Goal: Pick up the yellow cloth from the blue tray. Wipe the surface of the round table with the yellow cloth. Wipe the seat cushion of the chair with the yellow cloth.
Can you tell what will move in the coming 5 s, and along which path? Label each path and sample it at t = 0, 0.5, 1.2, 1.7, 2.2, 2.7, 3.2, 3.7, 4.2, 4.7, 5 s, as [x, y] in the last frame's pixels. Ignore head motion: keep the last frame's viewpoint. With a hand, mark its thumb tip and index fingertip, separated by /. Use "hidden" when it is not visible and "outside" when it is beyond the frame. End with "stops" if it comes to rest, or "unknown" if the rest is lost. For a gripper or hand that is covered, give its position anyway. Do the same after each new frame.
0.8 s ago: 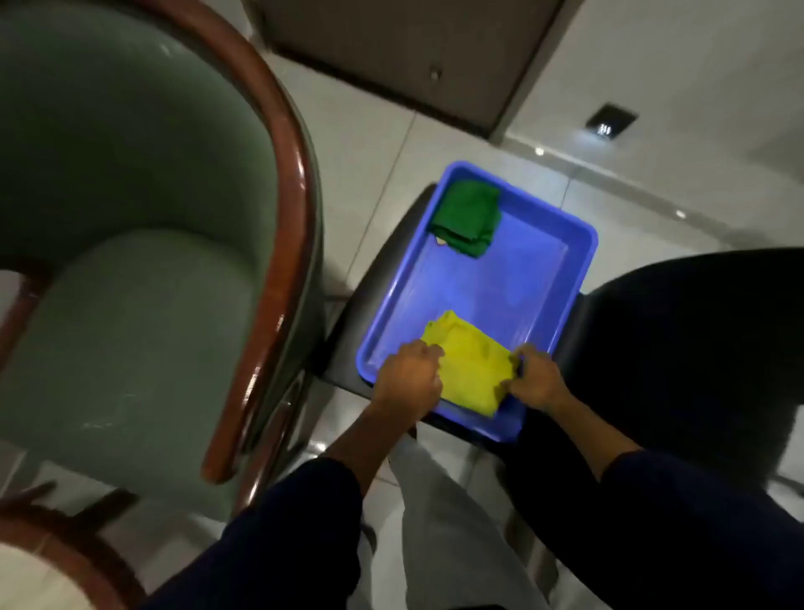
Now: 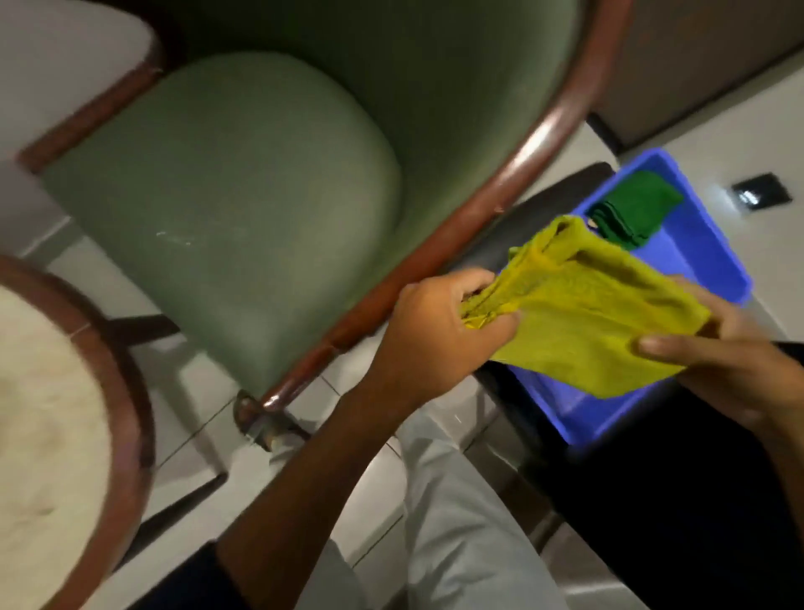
yellow cloth: [588, 308] [61, 400] [3, 299] [93, 363] [292, 234] [165, 195] [262, 323] [206, 303] [256, 333] [211, 197] [515, 37]
left hand: [515, 315]/[498, 311] [33, 436]/outside outside outside [79, 277]/[57, 248] [76, 277]/[48, 247] [71, 278]/[45, 253] [99, 273]/[95, 257] [258, 295]/[242, 250] [204, 143]/[204, 128] [419, 45]/[412, 30]
right hand: [634, 371]/[621, 298] [98, 368]/[88, 317] outside [86, 345]/[104, 307] [287, 221]/[314, 195] [148, 210]/[159, 169] [260, 341]/[254, 305] [209, 321]/[198, 291] [290, 322]/[312, 295] [228, 249]/[250, 235] outside

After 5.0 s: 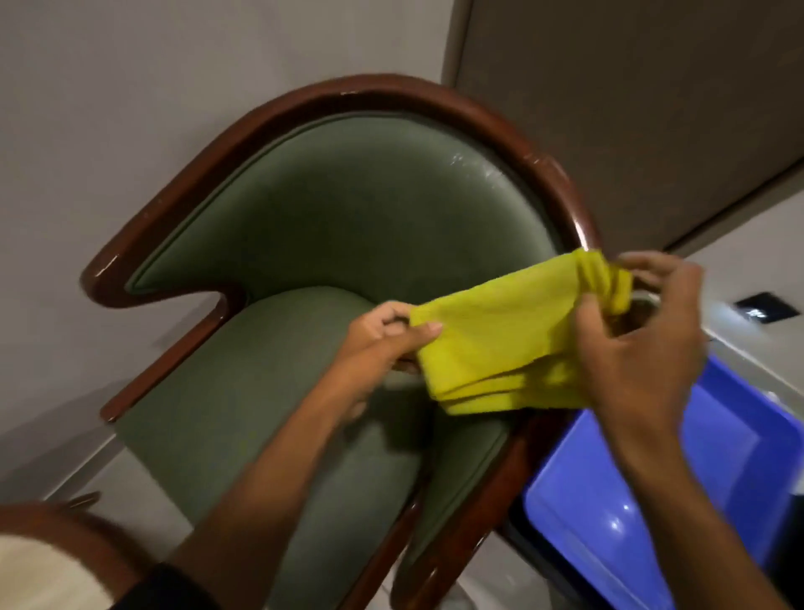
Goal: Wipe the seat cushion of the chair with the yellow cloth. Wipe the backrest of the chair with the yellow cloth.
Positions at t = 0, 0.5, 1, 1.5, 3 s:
yellow cloth: [518, 335] [553, 288] [474, 130] [494, 204] [463, 258]
left hand: [438, 330]/[432, 322] [427, 221]/[411, 195] [327, 140]/[282, 88] [328, 143]/[289, 91] [261, 232]/[215, 165]
right hand: [588, 297]/[617, 260] [540, 268]/[618, 229] [443, 144]/[440, 93] [477, 216]/[463, 158] [457, 306]/[433, 296]

